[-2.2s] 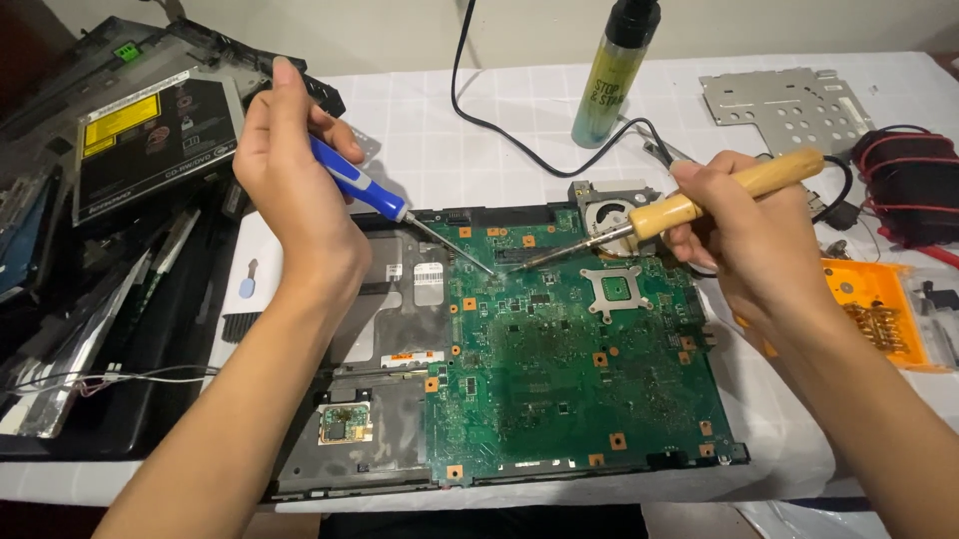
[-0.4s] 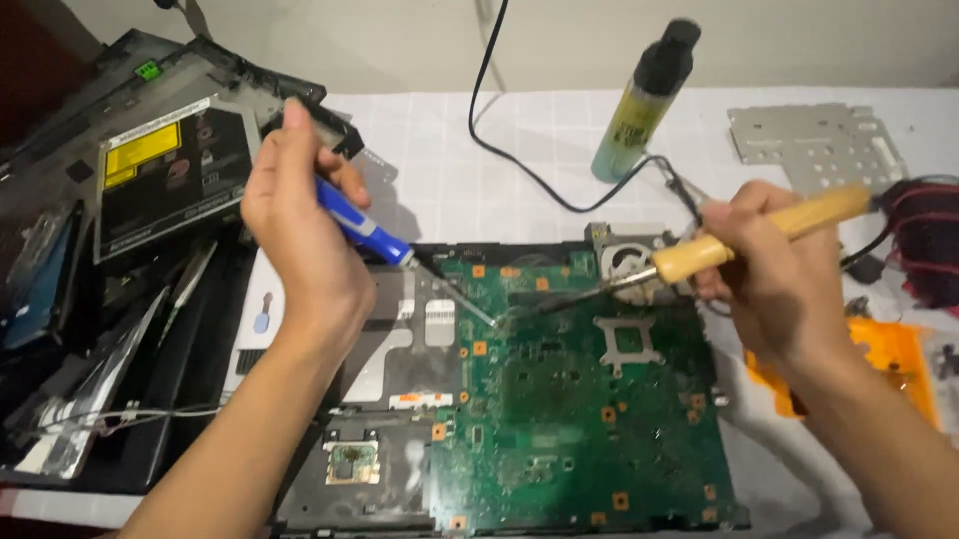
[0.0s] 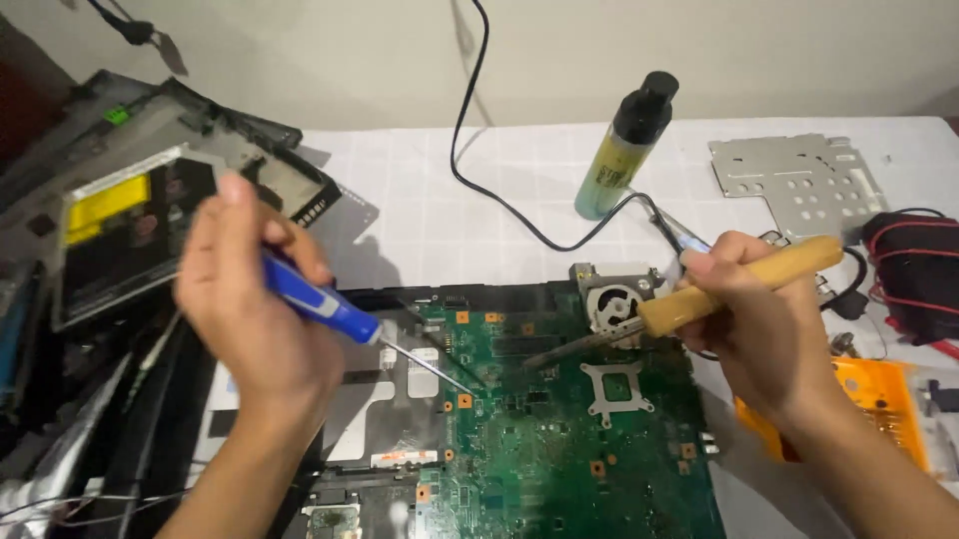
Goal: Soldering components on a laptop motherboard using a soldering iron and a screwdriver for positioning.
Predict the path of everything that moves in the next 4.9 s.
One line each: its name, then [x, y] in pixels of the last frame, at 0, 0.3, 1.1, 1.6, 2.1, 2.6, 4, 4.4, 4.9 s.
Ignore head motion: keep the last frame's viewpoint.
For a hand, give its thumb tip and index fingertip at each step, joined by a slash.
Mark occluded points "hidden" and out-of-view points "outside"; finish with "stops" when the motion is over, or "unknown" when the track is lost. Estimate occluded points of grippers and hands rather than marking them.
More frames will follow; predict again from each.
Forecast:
blue-handled screwdriver: [351, 322] [340, 330] [354, 331] [360, 325] [353, 324] [366, 309] [369, 332] [377, 333] [379, 332]
wooden-handled soldering iron: [682, 307] [690, 312] [666, 321] [665, 313] [693, 301] [832, 296] [650, 361] stops
left hand: [235, 186]/[263, 232] [210, 188]/[241, 243] [231, 201]/[261, 255] [237, 194]/[266, 250] [232, 193]/[257, 233] [259, 186]/[278, 242] [281, 191]/[301, 244] [294, 195]/[315, 245] [297, 194]/[318, 245]
right hand: [691, 260]/[722, 301] [698, 265]/[730, 303] [674, 269]/[710, 318] [675, 262]/[711, 308] [702, 249]/[730, 289] [854, 243]/[874, 290] [649, 307]/[677, 347] [646, 310]/[682, 355] [644, 311]/[676, 358]

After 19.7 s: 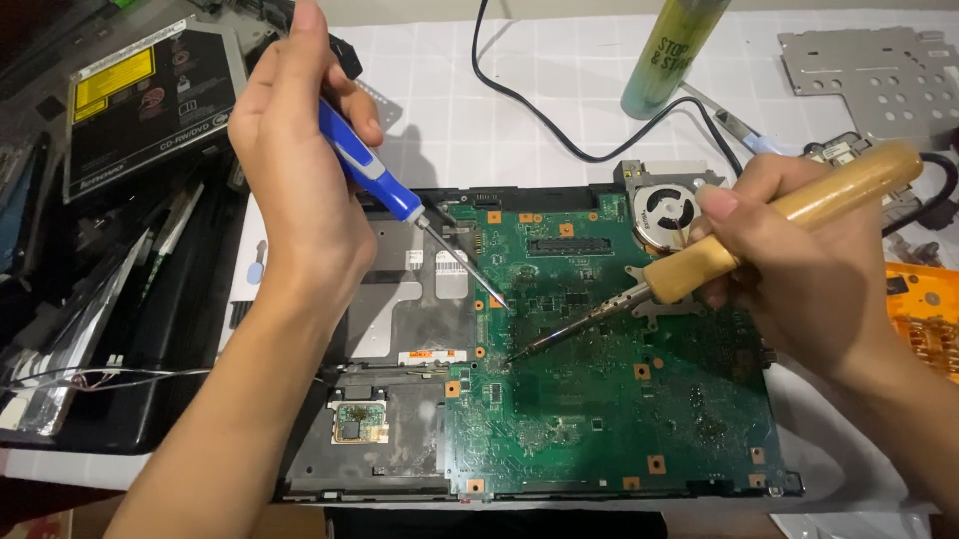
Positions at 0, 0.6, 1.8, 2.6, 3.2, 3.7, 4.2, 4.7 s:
left hand: [307, 17]/[331, 92] [305, 16]/[332, 91] [321, 19]/[337, 93] [319, 15]/[337, 93] [322, 15]/[340, 93] stops

